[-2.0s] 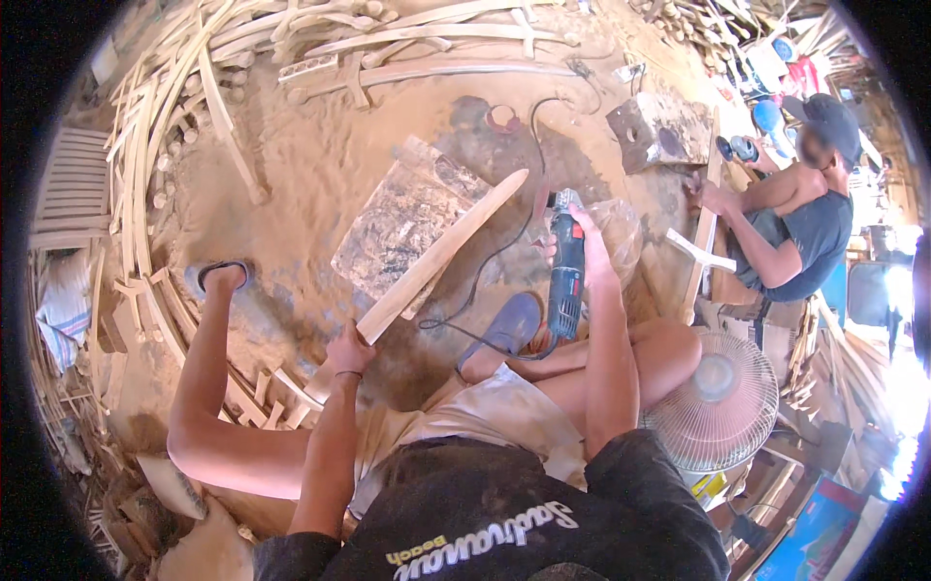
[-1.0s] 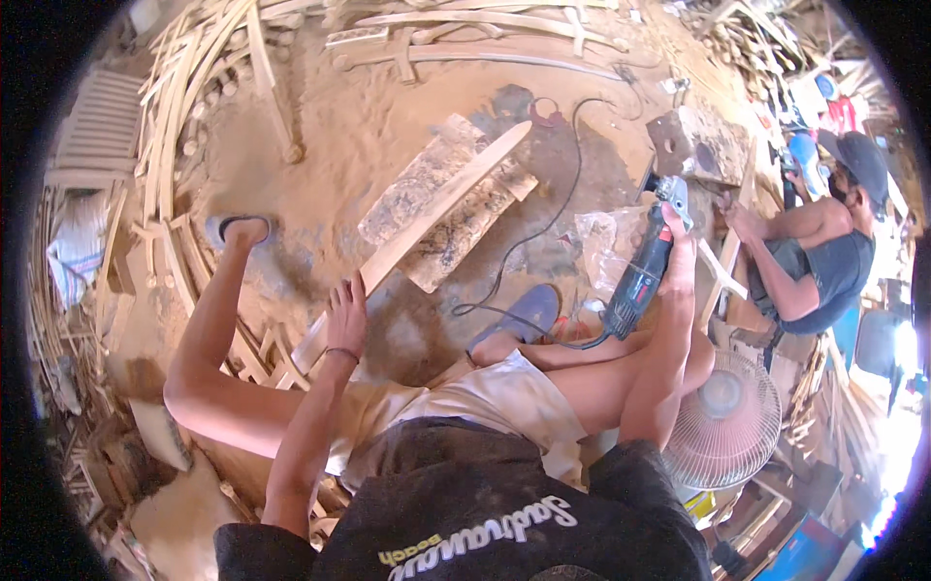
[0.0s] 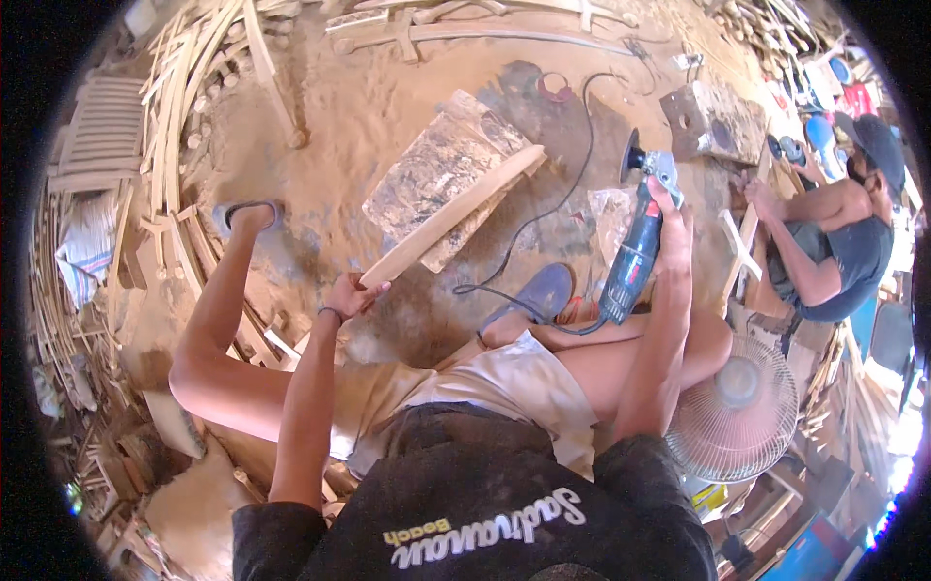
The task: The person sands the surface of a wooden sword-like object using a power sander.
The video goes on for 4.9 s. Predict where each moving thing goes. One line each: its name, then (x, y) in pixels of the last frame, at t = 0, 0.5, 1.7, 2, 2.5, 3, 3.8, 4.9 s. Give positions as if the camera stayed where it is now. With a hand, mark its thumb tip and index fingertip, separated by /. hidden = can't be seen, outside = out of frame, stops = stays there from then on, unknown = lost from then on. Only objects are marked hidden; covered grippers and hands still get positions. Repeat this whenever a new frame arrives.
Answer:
blue corded power sander: (640, 240) (633, 241) (556, 209) (601, 187) (587, 192) (588, 187) (583, 186) (621, 241)
left hand: (386, 286)/(374, 295) (381, 288)/(378, 283) (372, 294)/(372, 283) (370, 294)/(371, 282) (368, 291)/(369, 281) (370, 290)/(371, 282) (369, 289)/(368, 285) (382, 290)/(378, 289)
right hand: (651, 181)/(648, 185) (624, 184)/(654, 171) (536, 206)/(559, 163) (570, 173)/(601, 140) (561, 187)/(590, 151) (565, 185)/(591, 150) (559, 176)/(588, 145) (639, 183)/(630, 193)

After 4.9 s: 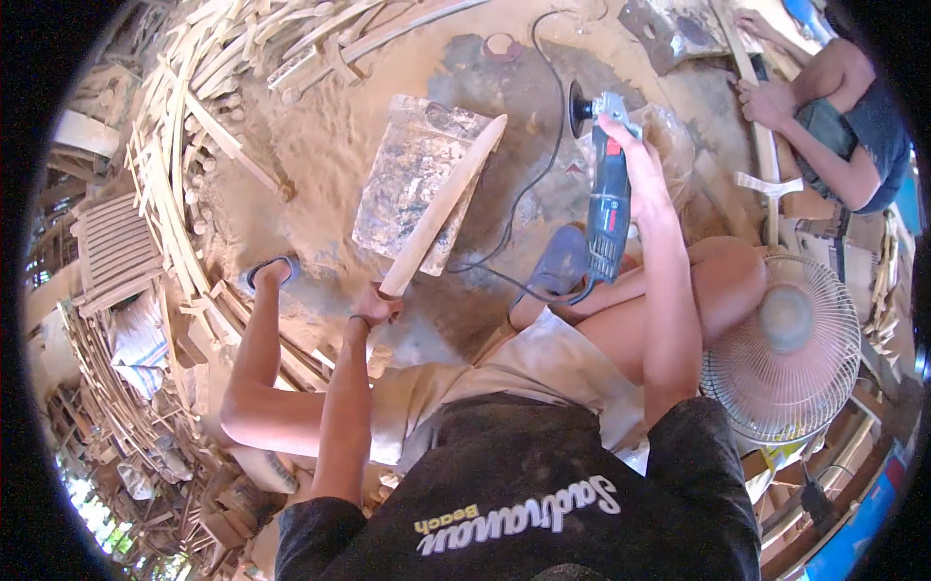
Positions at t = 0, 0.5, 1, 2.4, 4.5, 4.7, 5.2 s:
wooden sword with crossguard: (416, 250) (426, 242) (424, 240) (410, 255) (317, 207) (362, 198) (355, 205)
blue corded power sander: (610, 189) (571, 218) (578, 214) (569, 208) (597, 154) (576, 165) (450, 247)
left hand: (403, 304)/(400, 303) (411, 296)/(404, 292) (412, 293)/(398, 281) (391, 288)/(384, 287) (227, 187)/(236, 190) (294, 201)/(300, 204) (294, 216)/(308, 217)
right hand: (602, 119)/(604, 132) (584, 143)/(564, 163) (592, 144)/(572, 159) (568, 143)/(569, 150) (558, 123)/(600, 76) (542, 157)/(566, 94) (454, 263)/(430, 210)

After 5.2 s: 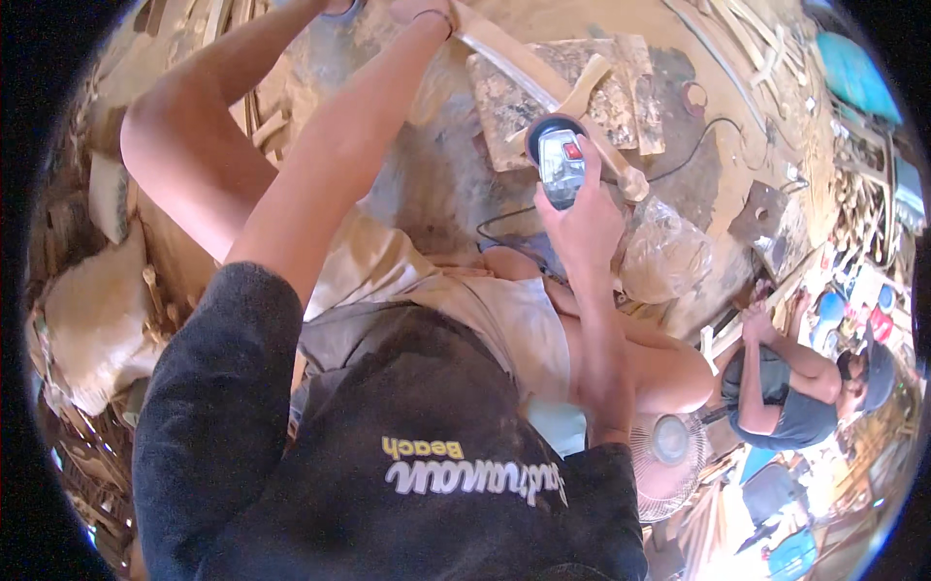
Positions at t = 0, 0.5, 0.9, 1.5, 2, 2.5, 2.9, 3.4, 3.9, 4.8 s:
wooden sword with crossguard: (480, 32) (493, 37) (487, 38) (499, 39) (483, 38) (496, 41) stops
blue corded power sander: (561, 177) (553, 174) (548, 172) (553, 173) (556, 165) (558, 165) (561, 163) (572, 159) (567, 158) (578, 153)
right hand: (545, 188)/(589, 139) (535, 185)/(572, 133) (530, 187)/(564, 132) (535, 189)/(570, 134) (541, 179)/(579, 128) (541, 177)/(578, 127) (545, 177)/(580, 127) (553, 172)/(591, 123) (551, 169)/(588, 120) (558, 163)/(597, 117)

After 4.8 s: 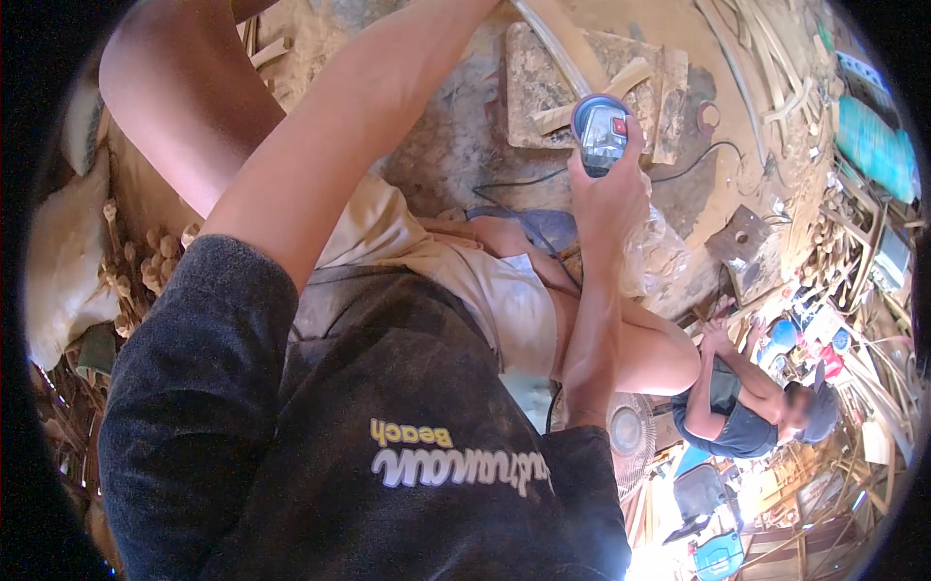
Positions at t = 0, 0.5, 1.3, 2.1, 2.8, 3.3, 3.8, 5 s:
wooden sword with crossguard: (538, 12) (542, 16) (531, 10) outside (521, 1) (528, 5) stops
blue corded power sander: (602, 150) (600, 151) (583, 159) (725, 279) (588, 155) (564, 151) (561, 151) (575, 147)
right hand: (580, 154)/(630, 120) (576, 156)/(628, 122) (565, 169)/(616, 132) (739, 238)/(781, 273) (564, 161)/(621, 121) (543, 162)/(594, 116) (538, 161)/(591, 114) (553, 157)/(606, 112)

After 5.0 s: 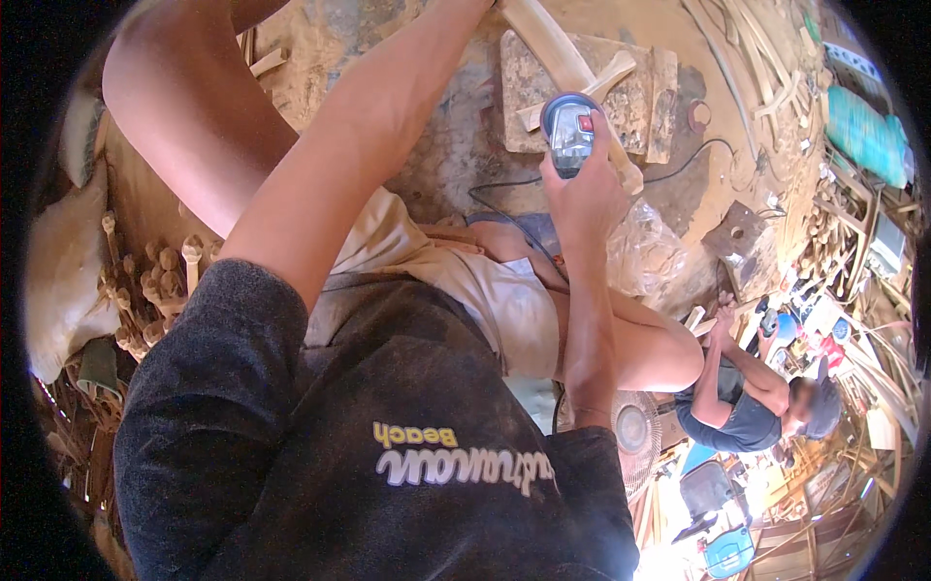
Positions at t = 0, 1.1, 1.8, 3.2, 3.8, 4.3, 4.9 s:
wooden sword with crossguard: (522, 13) (519, 13) (508, 4) (505, 4) (560, 4) (600, 90) (578, 106)
blue corded power sander: (570, 150) (579, 144) (589, 141) (585, 141) (695, 252) (690, 286) (672, 208)
left hand: outside outside outside outside outside (617, 60)/(609, 16) (477, 118)/(464, 86)
right hand: (549, 161)/(599, 114) (560, 152)/(609, 111) (567, 150)/(617, 111) (563, 152)/(613, 111) (707, 217)/(746, 241) (736, 264)/(742, 271) (677, 179)/(730, 182)

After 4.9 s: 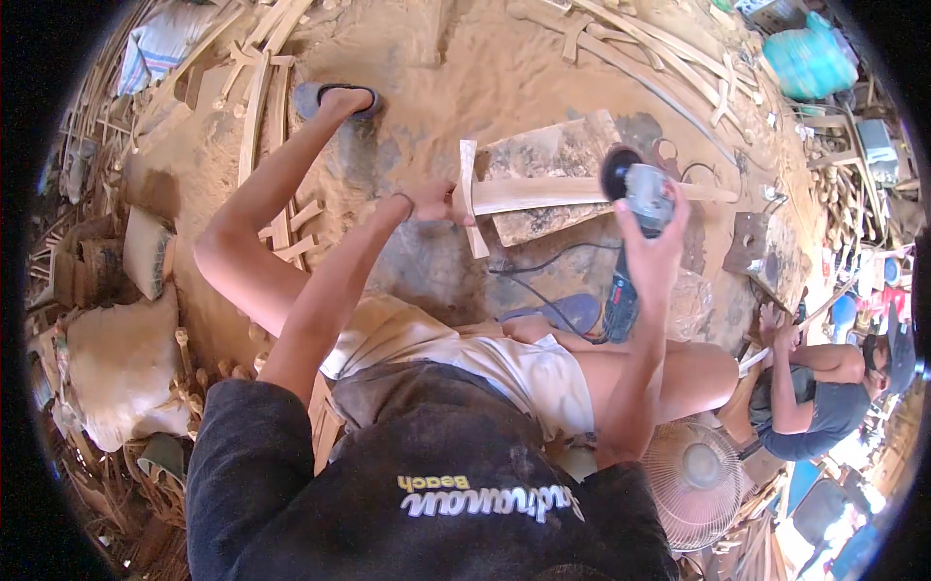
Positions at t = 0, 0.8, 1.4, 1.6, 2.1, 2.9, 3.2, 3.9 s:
wooden sword with crossguard: (553, 192) (550, 196) (550, 197) (561, 194) (536, 198) (436, 203) (445, 203) (455, 201)
blue corded power sander: (637, 232) (503, 221) (517, 219) (542, 220) (618, 228) (482, 223) (497, 223) (659, 245)
left hand: (478, 227)/(465, 206) (455, 241)/(433, 218) (451, 237)/(427, 216) (449, 235)/(430, 212) (447, 233)/(433, 209) (359, 239)/(350, 217) (356, 243)/(346, 226) (355, 242)/(348, 236)
right hand: (627, 207)/(674, 186) (487, 233)/(511, 183) (502, 233)/(529, 186) (525, 231)/(556, 186) (596, 220)/(628, 191) (477, 237)/(502, 195) (485, 239)/(509, 199) (641, 218)/(671, 199)

